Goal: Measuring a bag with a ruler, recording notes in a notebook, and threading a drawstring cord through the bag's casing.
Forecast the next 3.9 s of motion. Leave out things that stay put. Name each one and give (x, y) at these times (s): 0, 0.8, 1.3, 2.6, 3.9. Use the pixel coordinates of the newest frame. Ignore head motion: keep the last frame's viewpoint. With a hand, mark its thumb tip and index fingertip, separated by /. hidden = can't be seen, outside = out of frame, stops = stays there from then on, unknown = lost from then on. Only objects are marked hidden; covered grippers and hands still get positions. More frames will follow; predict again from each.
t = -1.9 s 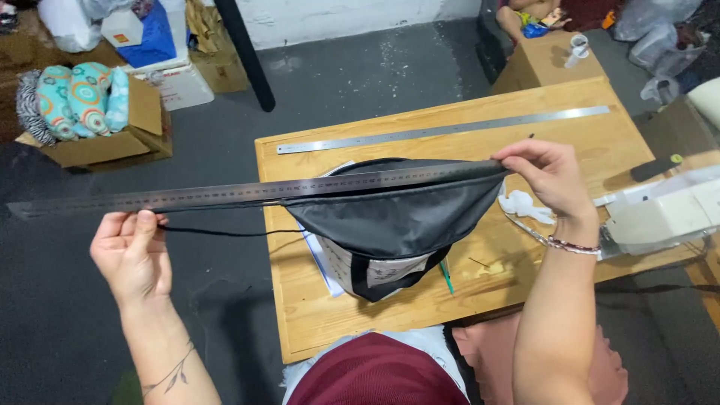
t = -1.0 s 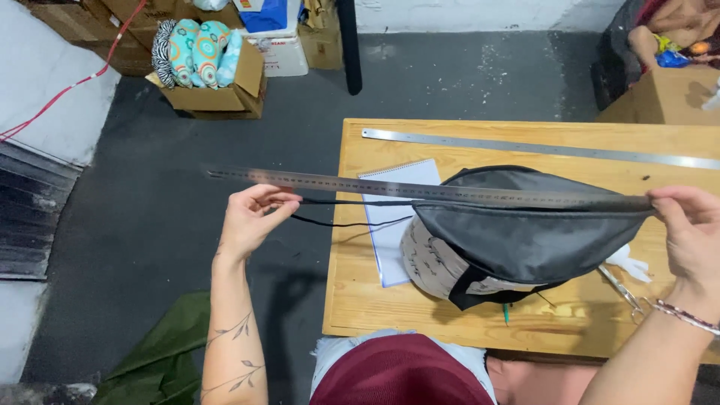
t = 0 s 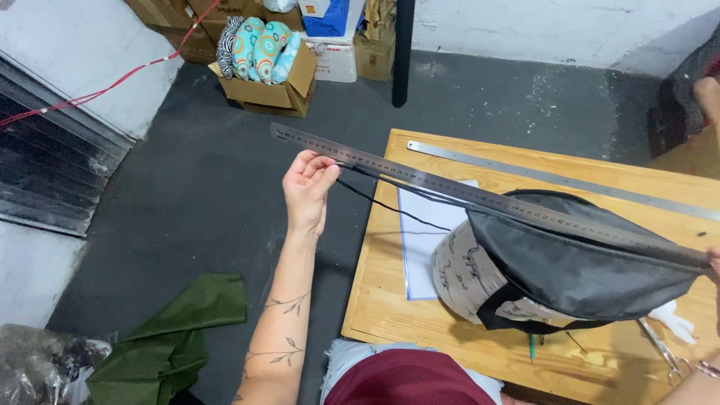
black and dinosaur-print fabric bag: (551, 261) (523, 256) (582, 275) (539, 258) (539, 258)
shorter steel ruler: (478, 196) (622, 131) (631, 160) (557, 206) (557, 206)
black drawstring cord: (386, 206) (422, 238) (435, 249) (410, 261) (386, 253)
metal scissors: (661, 349) (661, 349) (661, 349) (643, 351) (384, 292)
left hand: (338, 169)/(321, 150) (414, 208)/(400, 184) (412, 215)/(394, 198) (378, 246)/(365, 239) (362, 255)/(356, 242)
right hand: (705, 247)/(707, 243) (630, 269)/(632, 257) (673, 295)/(666, 282) (650, 379)/(650, 377) (364, 325)/(398, 327)

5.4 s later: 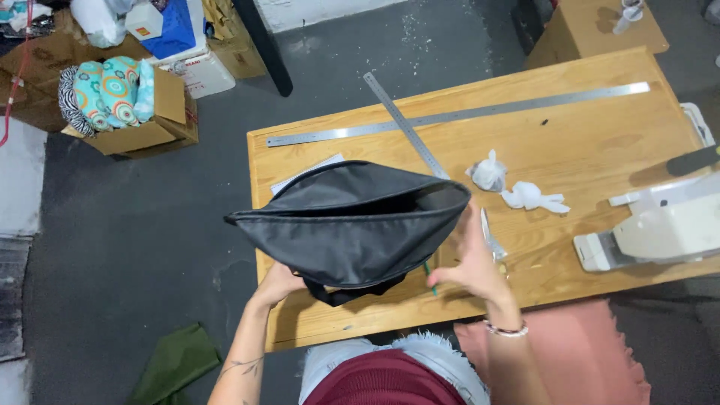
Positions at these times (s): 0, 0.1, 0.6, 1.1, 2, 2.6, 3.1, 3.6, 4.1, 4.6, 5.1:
black and dinosaur-print fabric bag: (354, 228) (357, 226) (474, 90) (482, 120) stops
black drawstring cord: hidden hidden (431, 193) (416, 202) stops
spiral notebook: (298, 180) (298, 180) (298, 180) (298, 180) (312, 214) (324, 217) stops
orange ballpoint pen: hidden hidden (445, 241) (445, 241) (457, 244) (309, 242) (314, 224) stops
left hand: (331, 278)/(310, 227) (345, 266)/(321, 216) (412, 116)/(402, 84) (313, 261)/(304, 266) (324, 256)/(327, 250) (302, 245)/(285, 223) stops
right hand: (420, 284)/(456, 200) (407, 283)/(426, 203) (510, 117)/(559, 87) (455, 225)/(465, 236) (450, 236)/(455, 238) (307, 238)/(297, 229) (311, 214)/(299, 204) (313, 210)/(302, 199) (311, 211)/(300, 203) (306, 214)/(298, 210) (305, 213)/(299, 209)

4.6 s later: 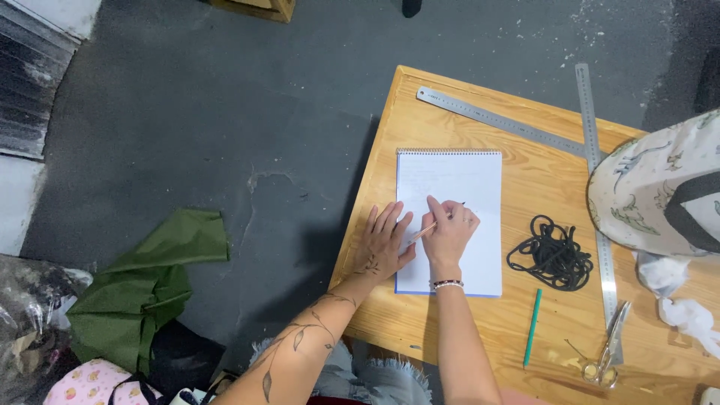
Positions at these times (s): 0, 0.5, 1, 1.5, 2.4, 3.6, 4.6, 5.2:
orange ballpoint pen: (433, 224) (434, 224) (432, 225) (415, 220) (451, 217) (459, 213) (415, 230) (415, 243)
right hand: (434, 211)/(429, 201) (435, 210)/(430, 202) (436, 211)/(430, 203) (415, 204)/(409, 187) (450, 195)/(451, 184) (453, 198)/(470, 183) (415, 207)/(409, 192) (417, 222)/(411, 204)

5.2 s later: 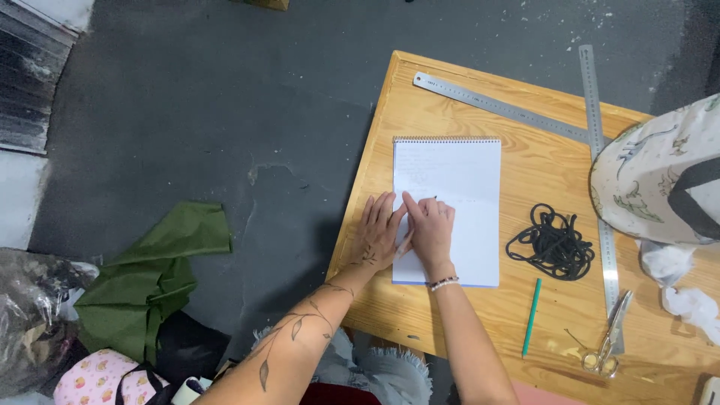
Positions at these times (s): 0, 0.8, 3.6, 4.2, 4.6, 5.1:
orange ballpoint pen: (409, 234) (420, 235) outside (451, 220) (476, 217) (455, 207)
right hand: (412, 213)/(406, 194) (428, 213)/(424, 196) unknown

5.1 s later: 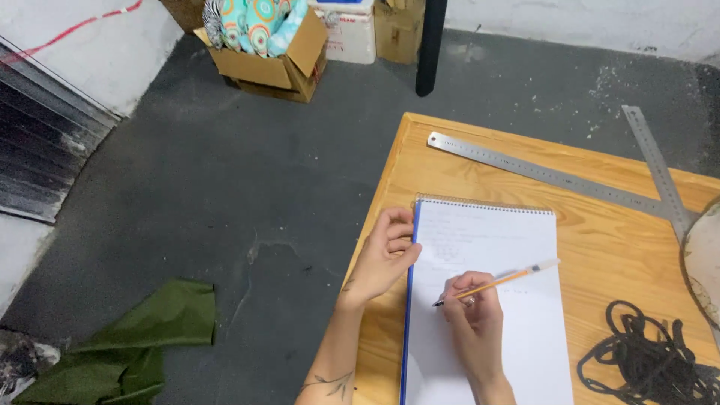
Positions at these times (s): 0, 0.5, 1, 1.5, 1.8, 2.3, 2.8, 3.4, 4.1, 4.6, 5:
spiral notebook: (486, 306) (507, 300) (507, 310) stops
orange ballpoint pen: (496, 282) (511, 293) (496, 302) (490, 302) (495, 300) (500, 300) (500, 298) (545, 298) (548, 308) (600, 290) (482, 309)
left hand: (419, 249)/(413, 224) (440, 260)/(435, 239) (442, 263)/(438, 251) (438, 258)/(438, 245) (434, 251)/(434, 218) (425, 256)/(433, 219) (427, 256)/(434, 219) stops
right hand: (450, 295)/(457, 292) (450, 293)/(455, 290) (443, 297)/(446, 290) (444, 295)/(446, 291) (445, 296)/(446, 292) (444, 296)/(446, 293) (444, 295)/(446, 292) (520, 291)/(513, 296) (521, 290)/(505, 313) (547, 285)/(552, 294) (444, 300)/(448, 298)

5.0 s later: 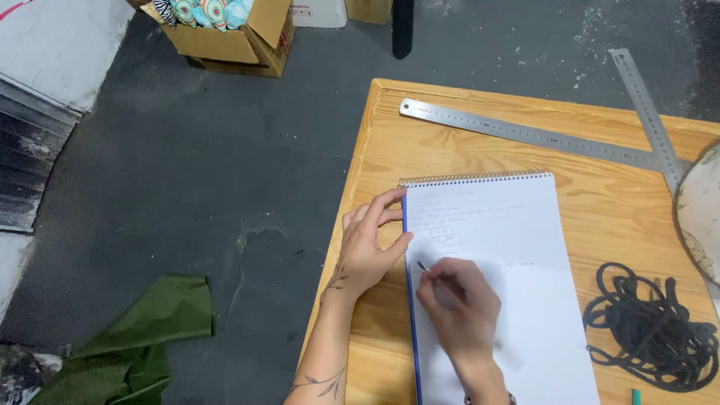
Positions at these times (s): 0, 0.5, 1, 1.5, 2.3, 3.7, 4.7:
orange ballpoint pen: (456, 300) (470, 304) (471, 304) (473, 303) (470, 305) (476, 310) (490, 312)
right hand: (426, 280)/(430, 277) (425, 276)/(425, 274) (424, 276)/(426, 274) (426, 276)/(428, 274) (425, 276)/(428, 274) (433, 278)/(434, 275) (444, 277)/(446, 273)

